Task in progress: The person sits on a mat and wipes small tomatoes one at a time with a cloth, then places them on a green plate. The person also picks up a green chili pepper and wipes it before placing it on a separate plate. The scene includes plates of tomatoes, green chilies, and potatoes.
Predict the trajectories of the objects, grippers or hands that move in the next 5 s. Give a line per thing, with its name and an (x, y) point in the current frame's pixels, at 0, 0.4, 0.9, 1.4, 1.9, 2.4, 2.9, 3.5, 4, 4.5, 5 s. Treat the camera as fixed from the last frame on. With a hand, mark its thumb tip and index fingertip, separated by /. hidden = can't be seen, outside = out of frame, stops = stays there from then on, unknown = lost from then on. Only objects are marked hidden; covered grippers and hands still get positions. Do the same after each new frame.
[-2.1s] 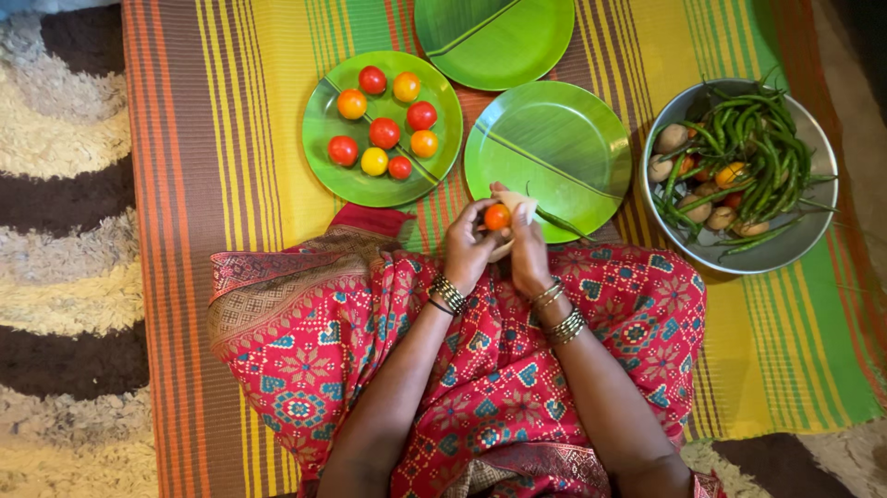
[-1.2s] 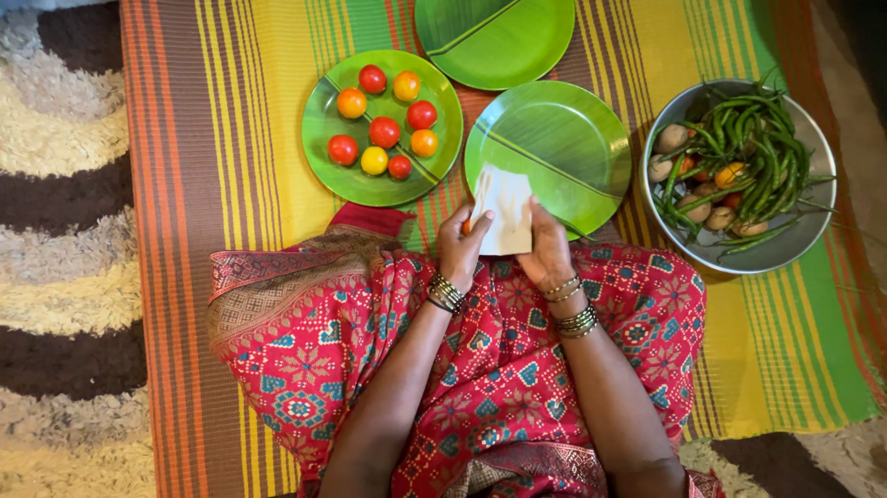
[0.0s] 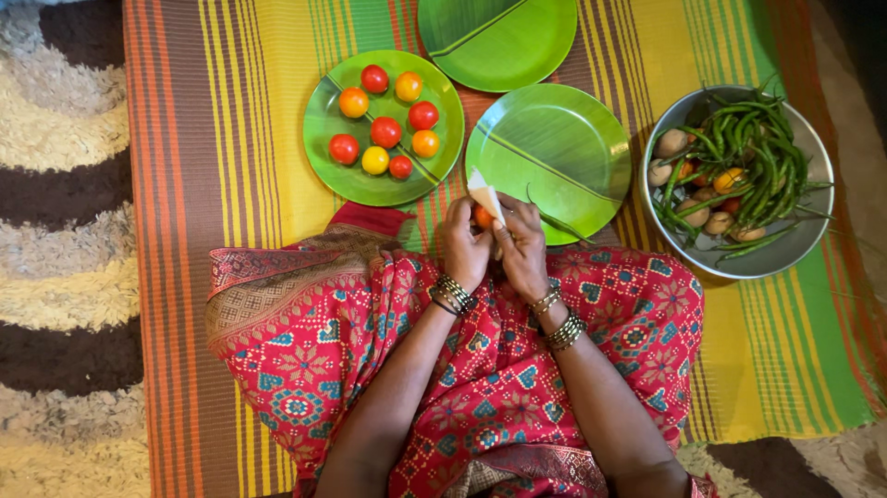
white wiping cloth: (486, 198) (480, 196) (482, 200) (495, 206) (501, 201) stops
small red-orange tomato: (482, 216) (481, 220) hidden hidden hidden (502, 224) (507, 222) (501, 223) stops
left hand: (490, 222)/(478, 200) (485, 225)/(479, 200) (493, 226)/(485, 200) (496, 224)/(492, 207) (495, 234)/(498, 199) (503, 238)/(502, 200) (506, 238)/(507, 198) (506, 237)/(505, 202) stops
right hand: (495, 224)/(490, 209) (486, 227)/(478, 202) (494, 221)/(490, 194) (491, 219)/(497, 191) (502, 212)/(494, 203) (519, 206)/(503, 200) (529, 201)/(508, 195) (522, 204)/(505, 211) (513, 210)/(510, 201) (512, 209)/(512, 201) (519, 208)/(506, 204)

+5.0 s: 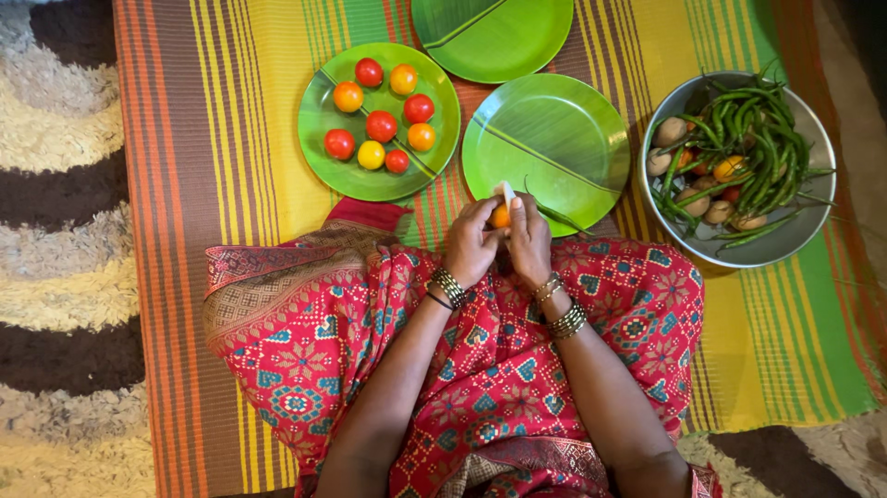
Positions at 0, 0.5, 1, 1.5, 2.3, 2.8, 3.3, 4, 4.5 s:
white wiping cloth: (506, 194) (507, 193) (510, 195) (519, 194) (511, 191) (510, 190) (507, 209) (504, 217) (506, 218)
small red-orange tomato: (499, 216) (501, 217) (508, 220) (512, 216) (502, 212) (500, 212) (414, 193) (374, 178) (371, 176)
left hand: (503, 229)/(500, 197) (502, 229)/(503, 192) (504, 232)/(510, 194) (514, 232)/(512, 191) (503, 229)/(500, 188) (504, 228)/(498, 190) (425, 197)/(405, 175) (386, 186)/(374, 167) (378, 184)/(376, 166)
right hand: (519, 203)/(506, 199) (519, 202)/(508, 200) (527, 201)/(508, 203) (537, 198)/(515, 203) (517, 202)/(510, 198) (516, 201)/(507, 193) (530, 195)/(510, 204) (526, 202)/(507, 209) (528, 203)/(511, 212)

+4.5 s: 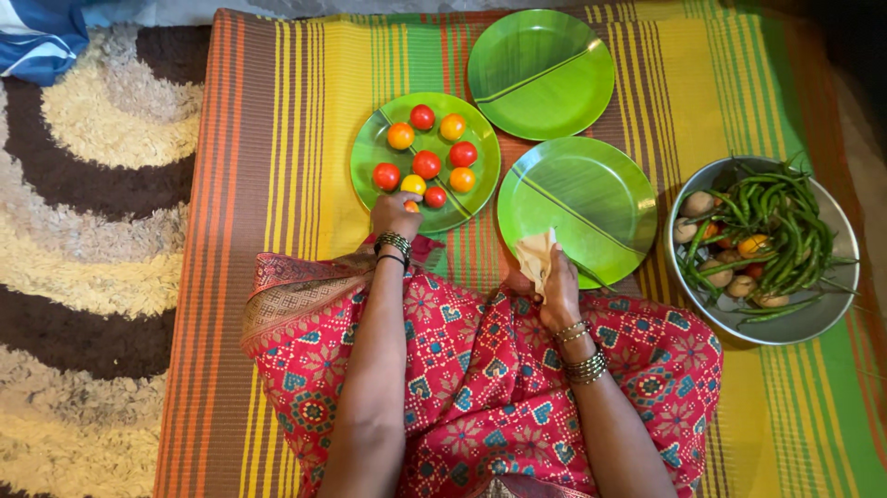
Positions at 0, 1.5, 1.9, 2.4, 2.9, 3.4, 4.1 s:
small red-orange tomato: (412, 206) (439, 205) (459, 198) (450, 202) (423, 181) (423, 183) (427, 193)
small yellow tomato: (413, 185) (413, 185) (413, 185) (400, 189) hidden hidden (392, 194)
small red tomato: (435, 196) (435, 196) (432, 186) hidden hidden hidden (413, 209)
left hand: (418, 214)/(417, 198) (454, 211)/(434, 198) (456, 209)/(454, 183) (449, 214)/(441, 188) (431, 185)/(414, 167) (433, 185)/(414, 169) (399, 203)/(379, 185)

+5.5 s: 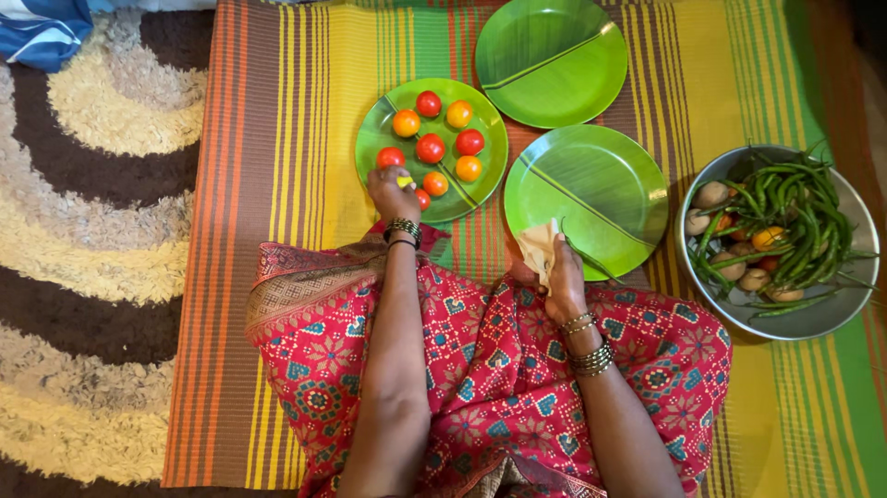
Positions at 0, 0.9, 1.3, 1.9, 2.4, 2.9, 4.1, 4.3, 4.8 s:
white wiping cloth: (538, 249) (536, 247) (534, 249) (536, 247) (535, 244) (522, 234) (529, 239) (528, 239) (538, 235)
yellow-orange tomato: (768, 238) (768, 238) (768, 238) (768, 238) (768, 238) (768, 238) hidden hidden (773, 256)
left hand: (408, 188)/(405, 174) (413, 184)/(403, 164) (412, 186)/(397, 167) (427, 191)/(423, 174) (439, 195)/(419, 162) (612, 234)/(629, 215) (767, 248)/(792, 226) (762, 256)/(777, 239) (790, 273)/(790, 248)
right hand: (560, 236)/(546, 245) (559, 236)/(541, 243) (556, 234)/(539, 245) (559, 235)/(540, 244) (558, 232)/(540, 237) (549, 227)/(531, 226) (550, 230)/(528, 233) (551, 230)/(529, 232) (557, 227)/(538, 232)

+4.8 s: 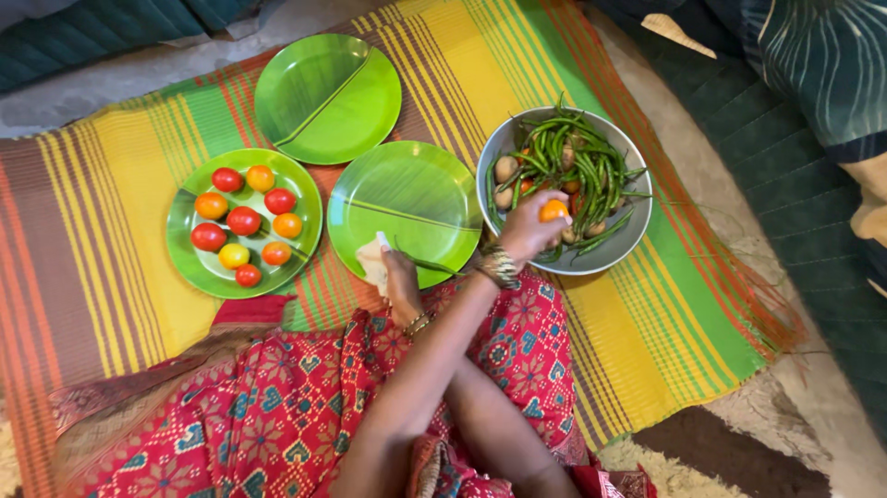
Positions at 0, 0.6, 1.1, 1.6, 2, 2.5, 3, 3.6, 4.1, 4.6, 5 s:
white wiping cloth: (373, 260) (365, 273) (360, 255) (354, 257) (330, 262) (346, 256) (355, 256) (380, 269) (376, 272) (376, 255) (381, 256)
yellow-orange tomato: (553, 212) (319, 297) (356, 283) (355, 282) (328, 281) (330, 273) (319, 273) (362, 281) stops
left hand: (571, 221)/(567, 200) (294, 295)/(309, 278) (365, 289)/(351, 267) (363, 291)/(345, 267) (349, 280)/(318, 261) (350, 273)/(320, 263) (342, 272)/(310, 259) (365, 291)/(347, 267) (359, 291)/(351, 265) (355, 290)/(347, 264) (361, 289)/(355, 265)
right hand: (386, 247)/(374, 257) (384, 254)/(355, 260) (375, 265)/(359, 256) (367, 266)/(356, 257) (349, 278)/(339, 261) (367, 268)/(353, 263) (371, 259)/(358, 254) (385, 252)/(375, 257) (379, 258)/(368, 265) (376, 263)/(376, 266) (383, 255)/(379, 265)

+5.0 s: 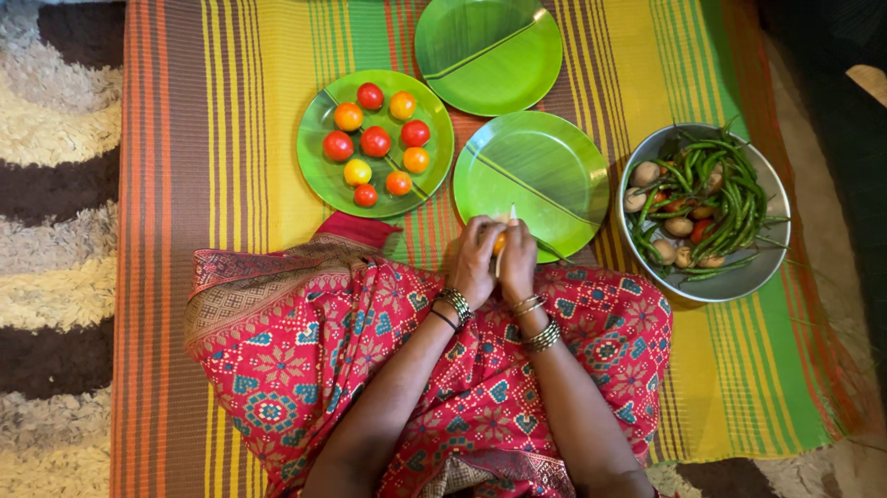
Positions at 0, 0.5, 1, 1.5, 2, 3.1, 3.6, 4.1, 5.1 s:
white wiping cloth: (510, 221) (512, 237) (513, 241) (513, 229) (512, 231) (507, 222) (504, 237) (502, 234) (510, 236)

